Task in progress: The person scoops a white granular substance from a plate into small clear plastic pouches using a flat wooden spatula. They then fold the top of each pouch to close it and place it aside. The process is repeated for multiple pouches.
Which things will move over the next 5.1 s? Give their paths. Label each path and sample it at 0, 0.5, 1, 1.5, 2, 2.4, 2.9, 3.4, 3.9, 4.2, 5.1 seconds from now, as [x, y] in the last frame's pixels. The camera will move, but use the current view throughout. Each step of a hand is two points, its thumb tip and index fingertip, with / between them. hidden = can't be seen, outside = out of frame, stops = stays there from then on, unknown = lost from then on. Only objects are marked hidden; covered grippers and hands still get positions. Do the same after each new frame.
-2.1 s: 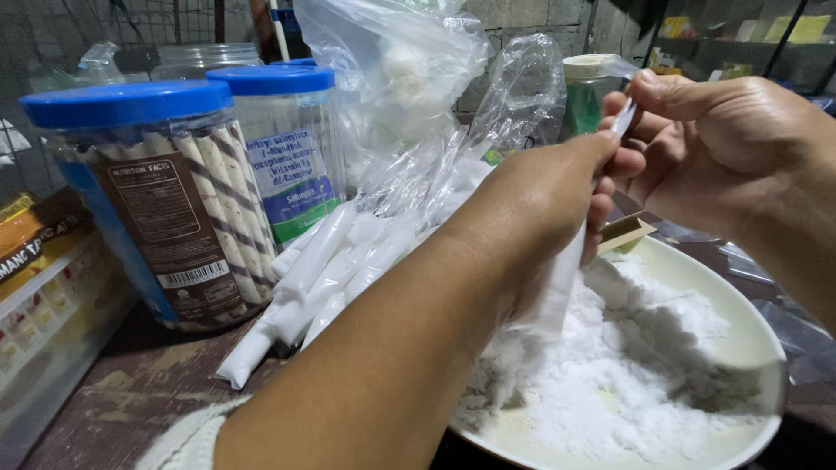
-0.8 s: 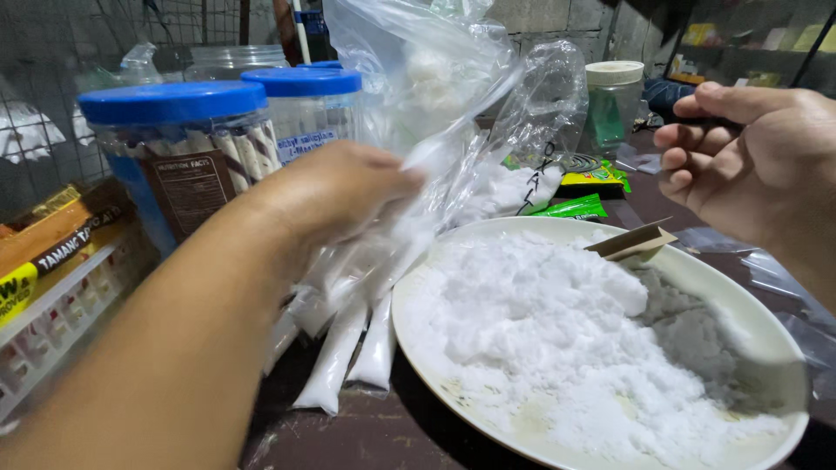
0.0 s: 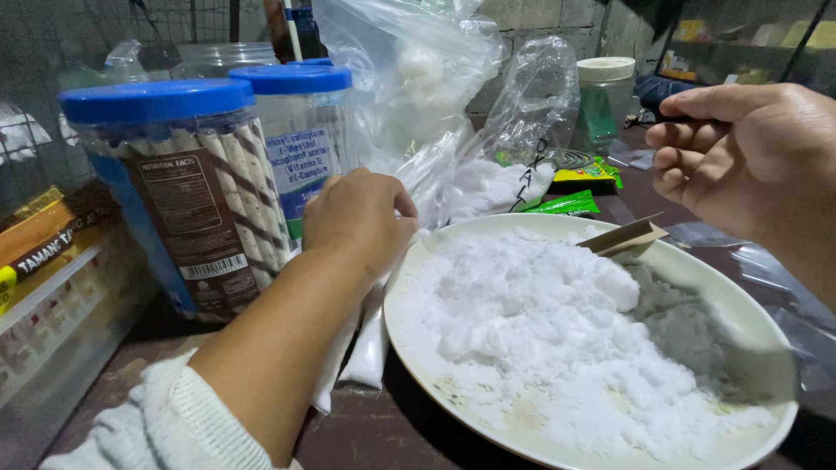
clear plastic pouch filled with white powder: [411, 196] [410, 197] [353, 228] stops
narrow clear plastic pouch: hidden hidden hidden hidden [738, 231] [743, 228] [735, 195] [556, 173] [556, 178] [565, 181] [574, 140]
thin dark blue stick: [686, 119] [807, 107] hidden hidden hidden hidden hidden hidden hidden hidden hidden
left hand: [408, 227]/[411, 224] [417, 231]/[407, 208] [520, 170]/[553, 138] [531, 190]/[527, 195] [524, 180]/[516, 214] [508, 169]/[520, 169] [509, 165]/[515, 162] [524, 158]/[515, 163] [514, 157]/[508, 169] [514, 159]/[506, 170] [486, 146]/[483, 150]
right hand: [679, 98]/[675, 111] [771, 105]/[763, 129] [747, 171]/[749, 178] [775, 211]/[793, 215] [764, 266]/[757, 248] [734, 222]/[740, 217] [711, 181]/[722, 191] [551, 184]/[576, 195] [550, 186]/[563, 192] [560, 176]/[556, 176] [593, 139]/[594, 161]

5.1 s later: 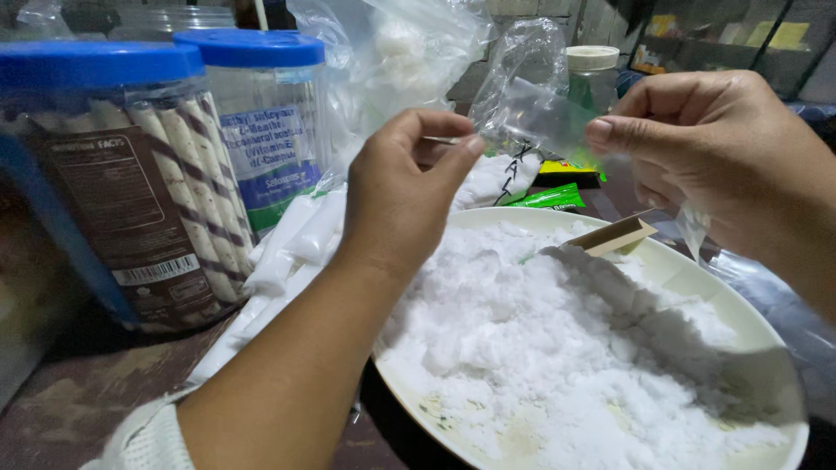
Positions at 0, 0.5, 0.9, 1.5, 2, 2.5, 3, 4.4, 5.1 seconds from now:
narrow clear plastic pouch: [575, 128] [543, 137] [540, 81] [372, 247] [500, 216] [520, 192] [530, 193] [526, 176] [495, 170]
left hand: [480, 132]/[475, 137] [458, 100]/[467, 104] [388, 72]/[399, 76] [415, 86]/[419, 100] [542, 208]/[542, 218] [547, 180]/[534, 180] [556, 191]/[535, 192] [532, 163]/[530, 198] [500, 165]/[499, 191]
right hand: [599, 128]/[598, 153] [560, 166]/[568, 191] [650, 103]/[653, 116] [496, 348]/[431, 315] [569, 159]/[563, 179] [563, 187]/[572, 201] [576, 178]/[579, 191] [665, 207]/[685, 208] [666, 190]/[675, 190]

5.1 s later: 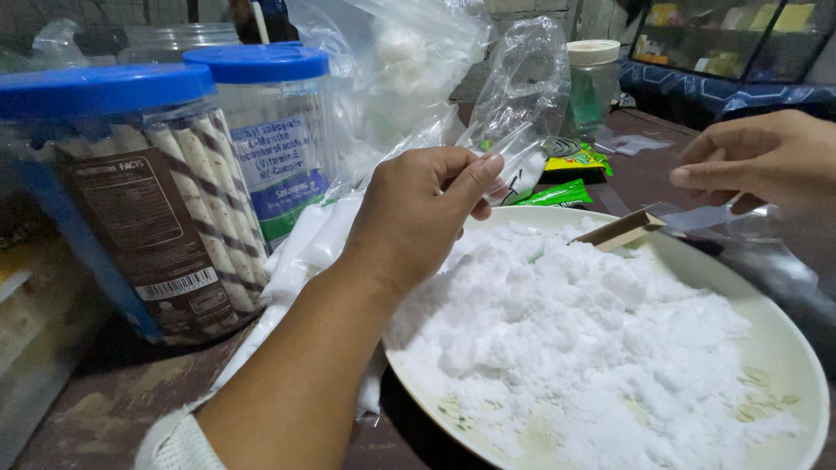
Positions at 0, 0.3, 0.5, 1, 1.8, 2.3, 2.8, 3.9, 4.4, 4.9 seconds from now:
narrow clear plastic pouch: [496, 167] [491, 162] [494, 165] [504, 171] [503, 174] [457, 165] [450, 165] [442, 166] [418, 165] [426, 165]
folded green and brown cardboard scoop: [619, 231] [617, 232] [621, 232] [681, 196] [601, 207] [637, 206] [641, 200] [627, 179] [564, 213] [560, 223]
left hand: [500, 162]/[501, 187] [493, 161]/[494, 190] [494, 168]/[494, 193] [497, 172]/[496, 203] [495, 172]/[494, 202] [460, 157]/[467, 185] [453, 162]/[457, 190] [445, 155]/[447, 182] [425, 135]/[429, 162] [433, 140]/[433, 170]
right hand: [672, 178]/[682, 178] [656, 221]/[639, 207] [651, 220]/[638, 218] [741, 140]/[720, 151] [645, 181]/[624, 190] [649, 179]/[633, 184] [649, 170]/[636, 178] [668, 155]/[651, 157] [589, 205]/[578, 189] [573, 220]/[556, 212]

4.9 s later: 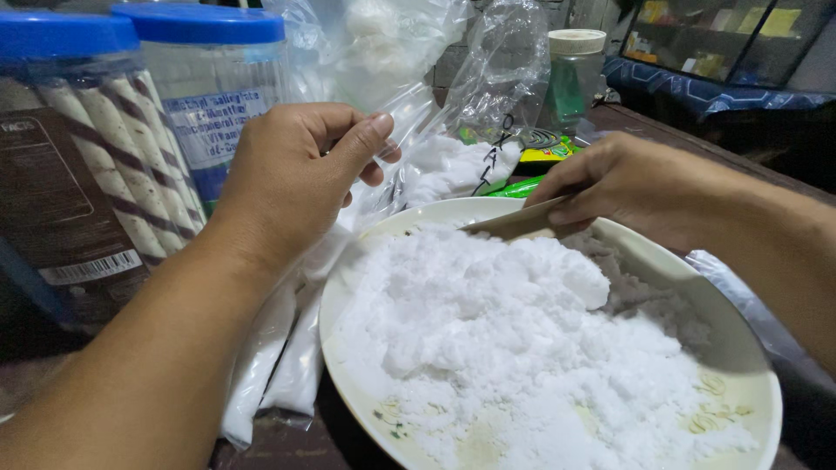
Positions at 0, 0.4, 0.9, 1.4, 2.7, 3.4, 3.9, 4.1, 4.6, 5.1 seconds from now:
narrow clear plastic pouch: [385, 150] [391, 152] [394, 154] [399, 153] [426, 160] [430, 162] [443, 174] [445, 174] [423, 218] [424, 214]
folded green and brown cardboard scoop: [522, 219] [543, 217] [581, 228] [550, 224] [535, 208] [543, 191] [579, 136] [571, 143] [531, 176] [490, 158]
left hand: [392, 123]/[395, 156] [397, 129]/[398, 158] [400, 131]/[401, 164] [407, 138]/[405, 167] [431, 158]/[424, 191] [430, 165]/[424, 190] [442, 176]/[442, 188] [446, 182]/[443, 193] [466, 204]/[454, 216] [493, 208]/[471, 203]
right hand: [545, 218]/[529, 209] [575, 206]/[566, 192] [615, 225]/[599, 224] [582, 211]/[565, 211] [581, 189]/[559, 187] [621, 151]/[594, 155] [662, 112]/[634, 120] [652, 117]/[624, 123] [602, 134]/[578, 147] [559, 121]/[531, 113]

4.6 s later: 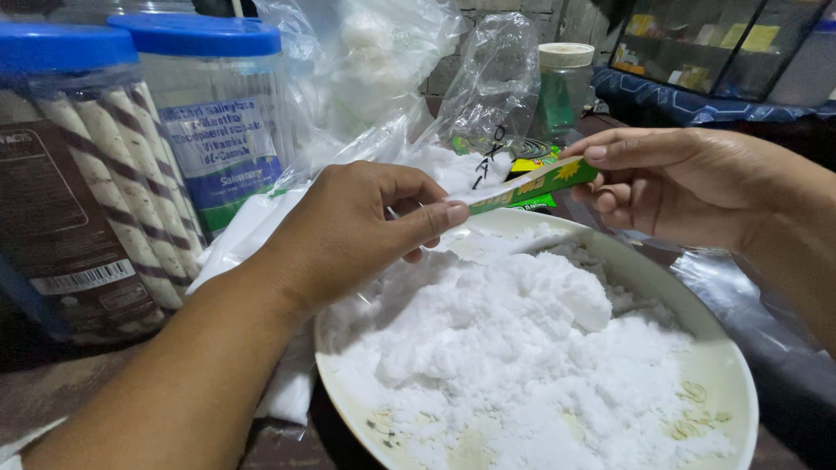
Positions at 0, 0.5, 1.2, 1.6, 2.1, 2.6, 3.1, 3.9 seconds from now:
narrow clear plastic pouch: [418, 228] [419, 225] [412, 231] [412, 227] [418, 210] [370, 209] [358, 187] [382, 167]
folded green and brown cardboard scoop: [525, 187] [484, 170] [501, 153] [519, 143] [613, 95] [640, 197] [544, 217] [556, 206]
left hand: [461, 215]/[449, 226] [487, 219]/[465, 213] [472, 236]/[461, 209] [467, 237]/[458, 204] [444, 210]/[449, 202] [400, 138]/[423, 158] [379, 89]/[416, 114] outside
right hand: [594, 146]/[571, 159] [552, 135]/[525, 126] [593, 99]/[571, 85] [613, 88]/[592, 70] [702, 86]/[674, 76] [699, 145]/[680, 151] [595, 174]/[584, 178] [616, 165]/[600, 169]

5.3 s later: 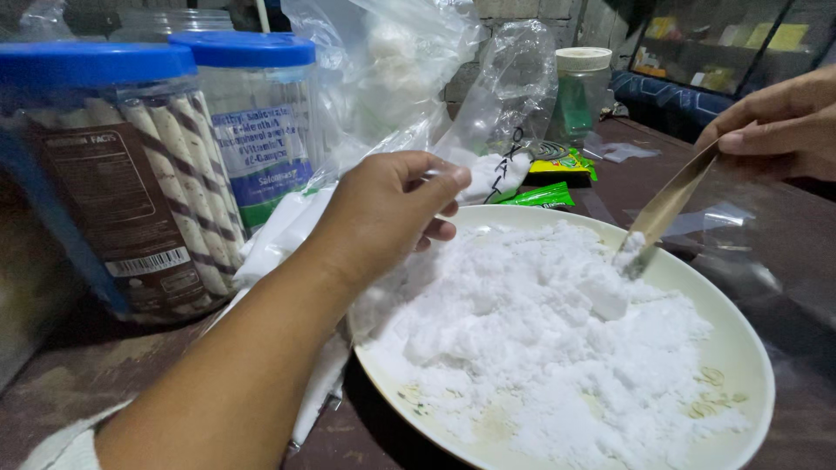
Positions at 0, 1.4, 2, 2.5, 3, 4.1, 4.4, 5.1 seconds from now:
narrow clear plastic pouch: [425, 215] [430, 212] [442, 194] [448, 199] [450, 202] [451, 205] [451, 205] [483, 216]
folded green and brown cardboard scoop: [669, 204] [685, 305] [603, 235] [551, 274] [600, 229] [609, 261] [570, 269] [643, 156]
left hand: [464, 178]/[464, 189] [460, 172]/[469, 184] [464, 169]/[471, 183] [467, 178]/[475, 192] [467, 183]/[473, 199] [470, 183]/[472, 203] [473, 189]/[474, 194] [489, 221]/[487, 225]
right hand: [721, 140]/[706, 154] [701, 227]/[717, 240] [661, 181]/[671, 203] [582, 243]/[575, 241] [650, 203]/[648, 209] [672, 254]/[658, 248] [607, 274]/[596, 266] [726, 148]/[707, 154]

